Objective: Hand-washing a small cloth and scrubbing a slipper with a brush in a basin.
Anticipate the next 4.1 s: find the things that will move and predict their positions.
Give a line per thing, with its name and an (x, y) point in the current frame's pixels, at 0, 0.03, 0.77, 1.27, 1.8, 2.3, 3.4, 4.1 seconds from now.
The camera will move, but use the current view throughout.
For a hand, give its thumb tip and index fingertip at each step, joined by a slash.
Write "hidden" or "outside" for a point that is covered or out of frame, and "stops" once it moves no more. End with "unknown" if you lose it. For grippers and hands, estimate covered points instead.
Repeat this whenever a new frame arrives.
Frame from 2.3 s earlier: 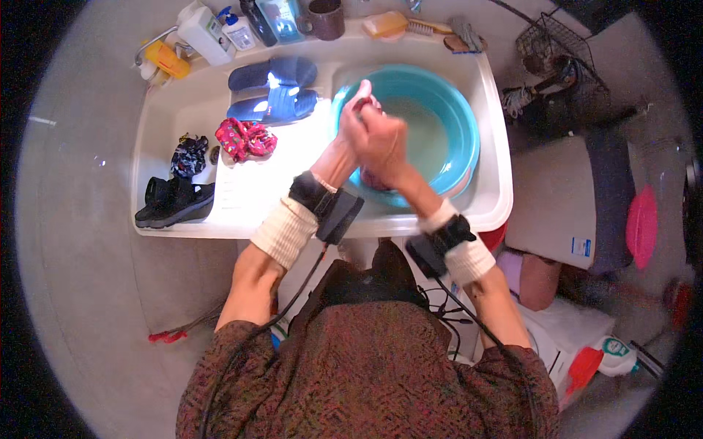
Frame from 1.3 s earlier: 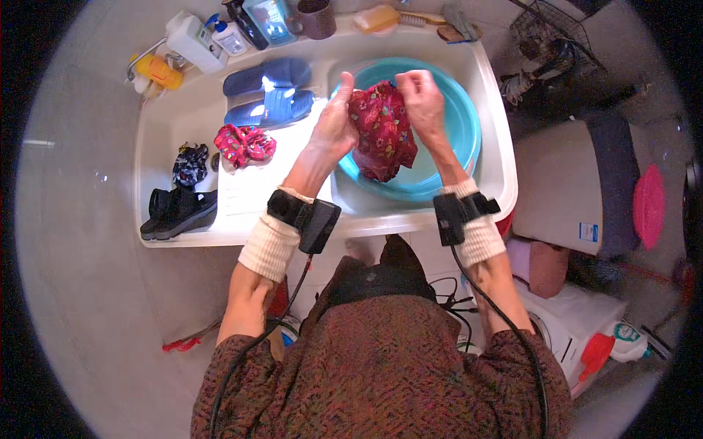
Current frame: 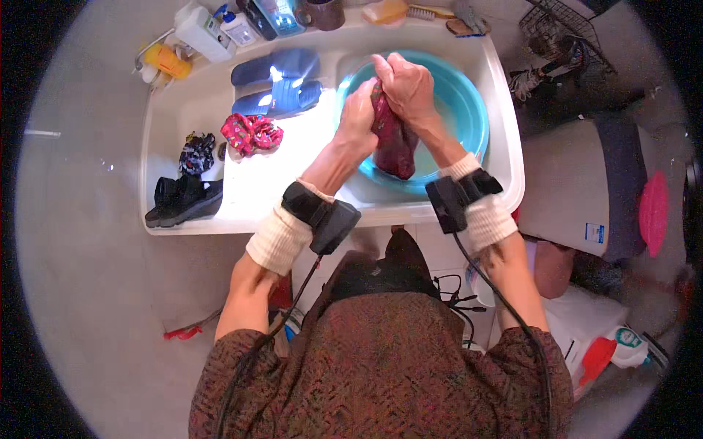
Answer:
dark red floral cloth: (393, 137) (388, 136) (391, 166) (392, 130) (396, 119) (356, 109) (377, 111) (405, 124)
left hand: (369, 78)/(386, 79) (369, 74)/(387, 78) (378, 89)/(388, 101) (390, 103)/(379, 102) (380, 107)/(388, 110) (343, 112)/(347, 110) (376, 97)/(385, 102) (381, 116)/(377, 112)
right hand: (369, 72)/(378, 68) (371, 68)/(379, 63) (364, 116)/(373, 119) (424, 107)/(424, 106) (370, 123)/(372, 122) (353, 118)/(355, 116) (378, 107)/(384, 108) (415, 131)/(415, 128)

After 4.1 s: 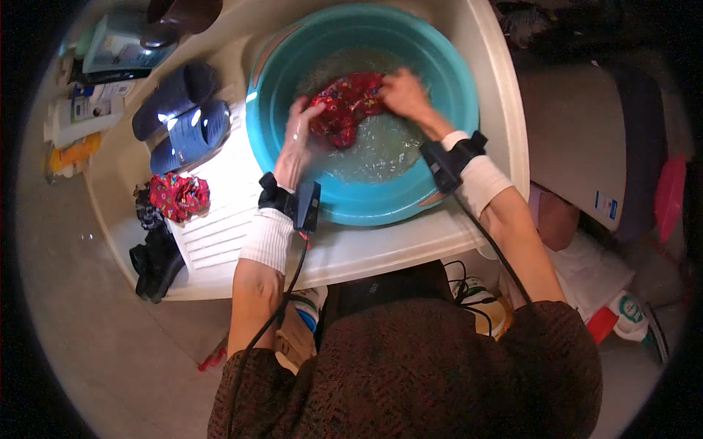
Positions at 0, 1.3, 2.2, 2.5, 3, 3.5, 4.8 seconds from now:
dark red floral cloth: (346, 105) hidden (315, 128) (322, 138) (302, 120) (318, 153) (314, 163)
left hand: (309, 112)/(303, 102) (272, 96)/(292, 96) (289, 115)/(306, 114) (307, 103)/(315, 105) (273, 105)/(293, 99) (283, 128)/(291, 118) (286, 138)/(298, 136)
right hand: (362, 108)/(362, 102) (272, 134)/(281, 130) (287, 160)/(297, 151) (295, 104)/(306, 107) (315, 113)/(318, 91) (311, 122)/(300, 122) (290, 129)/(297, 127)

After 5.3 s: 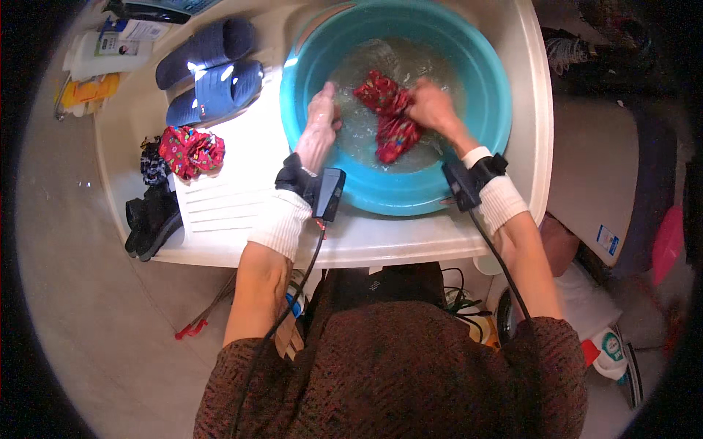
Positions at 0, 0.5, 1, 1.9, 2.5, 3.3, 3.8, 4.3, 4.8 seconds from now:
dark red floral cloth: (391, 114) (361, 123) (403, 83) (474, 117) (447, 109) (405, 124) (372, 106) (401, 88) (386, 85)
left hand: (336, 84)/(336, 93) (343, 80)/(355, 79) (313, 106)/(307, 98) (318, 139)/(315, 109) (320, 138)/(319, 117) (370, 91)/(370, 104) (361, 80)/(367, 88) (345, 78)/(341, 79) (336, 49)/(396, 63)
right hand: (401, 117)/(399, 110) (335, 81)/(342, 80) (421, 60)/(421, 57) (504, 119)/(497, 116) (439, 150)/(437, 138) (393, 110)/(395, 104) (356, 69)/(366, 74) (426, 96)/(433, 84) (385, 48)/(388, 37)

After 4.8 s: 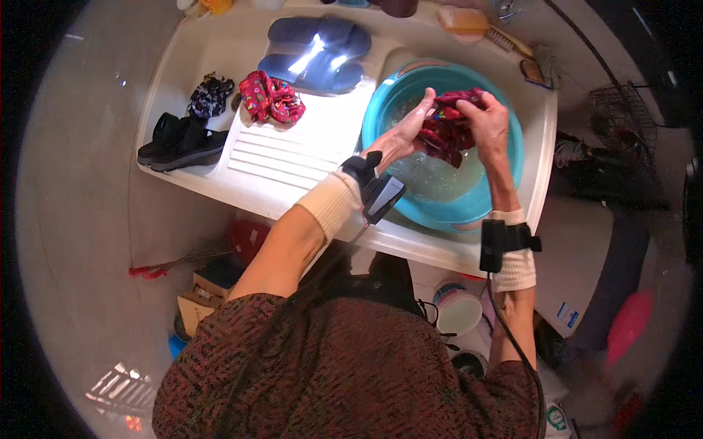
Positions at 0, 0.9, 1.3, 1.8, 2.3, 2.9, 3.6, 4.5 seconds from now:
dark red floral cloth: (448, 126) (453, 122) (449, 138) (457, 148) (467, 163) (379, 119) (315, 94) (236, 86)
left hand: (430, 89)/(458, 116) (447, 88)/(469, 91) (470, 122)/(462, 121) (468, 128)/(445, 115) (507, 145)/(481, 163) (453, 146)/(449, 149) (309, 101)/(295, 87) (297, 83)/(290, 71)
right hand: (460, 103)/(463, 97) (435, 129)/(432, 127) (421, 149)/(426, 146) (424, 150)/(439, 145) (450, 176)/(434, 167) (423, 169)/(426, 167) (307, 140)/(320, 101) (351, 67)/(353, 63)

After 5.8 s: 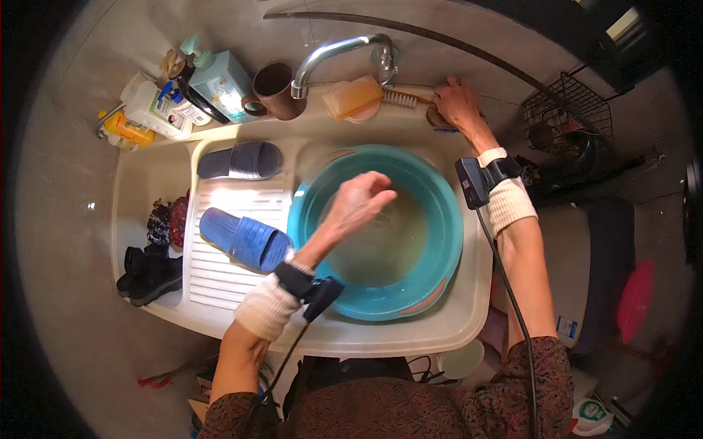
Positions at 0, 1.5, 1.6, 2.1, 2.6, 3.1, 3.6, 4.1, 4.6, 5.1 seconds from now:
blue slipper: (246, 239) (246, 239) (246, 239) (246, 239) (242, 239) (253, 241) (254, 240) (264, 234) (261, 236) (258, 239)
wooden scrub brush: (409, 99) (289, 162) (265, 173) (142, 266) (388, 218) (334, 225) (299, 228) (299, 210) (300, 215) (306, 230)
grey rag: (456, 108) (342, 224) (316, 232) (190, 310) stops
left hand: (392, 195)/(386, 183) (300, 173)/(301, 170) (266, 176)/(270, 173) (133, 261)/(138, 258) (237, 223)/(241, 222) (262, 220)/(259, 220) (266, 218)/(259, 217) (269, 213)/(271, 219) (264, 217)/(267, 222) (263, 216)/(266, 223)
right hand: (434, 102)/(434, 93) (330, 201)/(328, 193) (313, 212)/(310, 204) (186, 290)/(187, 272) (379, 240)/(384, 227) (337, 252)/(335, 224) (302, 245)/(295, 231) (298, 230)/(292, 221) (299, 235)/(297, 228) (308, 243)/(304, 234)

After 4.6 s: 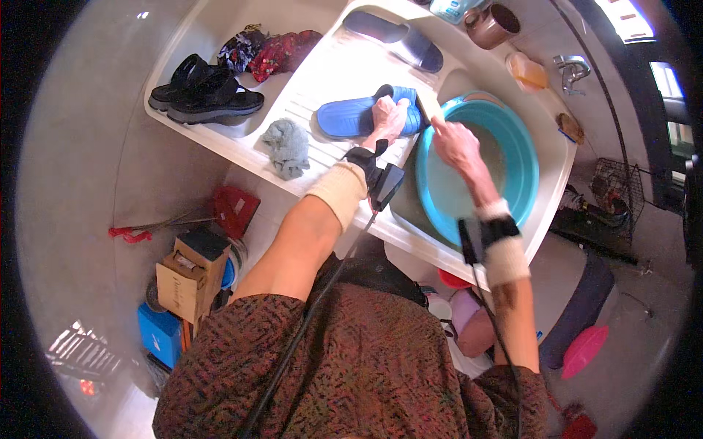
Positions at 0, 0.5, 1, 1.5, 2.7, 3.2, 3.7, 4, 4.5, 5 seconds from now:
blue slipper: (371, 114) (366, 115) (376, 114) (374, 114) (399, 109) (393, 107) (391, 99) (394, 98) (389, 114) (385, 114)
wooden scrub brush: (436, 119) (437, 134) (442, 117) (436, 106) (440, 98) (416, 123) (404, 136) (419, 124) (416, 129) (428, 104)
left hand: (398, 99)/(389, 106) (400, 98)/(388, 105) (405, 97)/(395, 106) (406, 96)/(394, 103) (392, 81)/(400, 89) (394, 82)/(404, 87) (394, 79)/(405, 83) (394, 75)/(405, 78) (394, 72)/(412, 80) (386, 69)/(411, 90)
right hand: (435, 134)/(431, 128) (442, 146)/(439, 136) (444, 127)/(440, 123) (438, 123)/(431, 112) (423, 115)/(430, 98) (409, 151)/(413, 130) (393, 153)/(407, 133) (397, 144)/(410, 123) (408, 146)/(412, 120) (417, 115)/(420, 103)

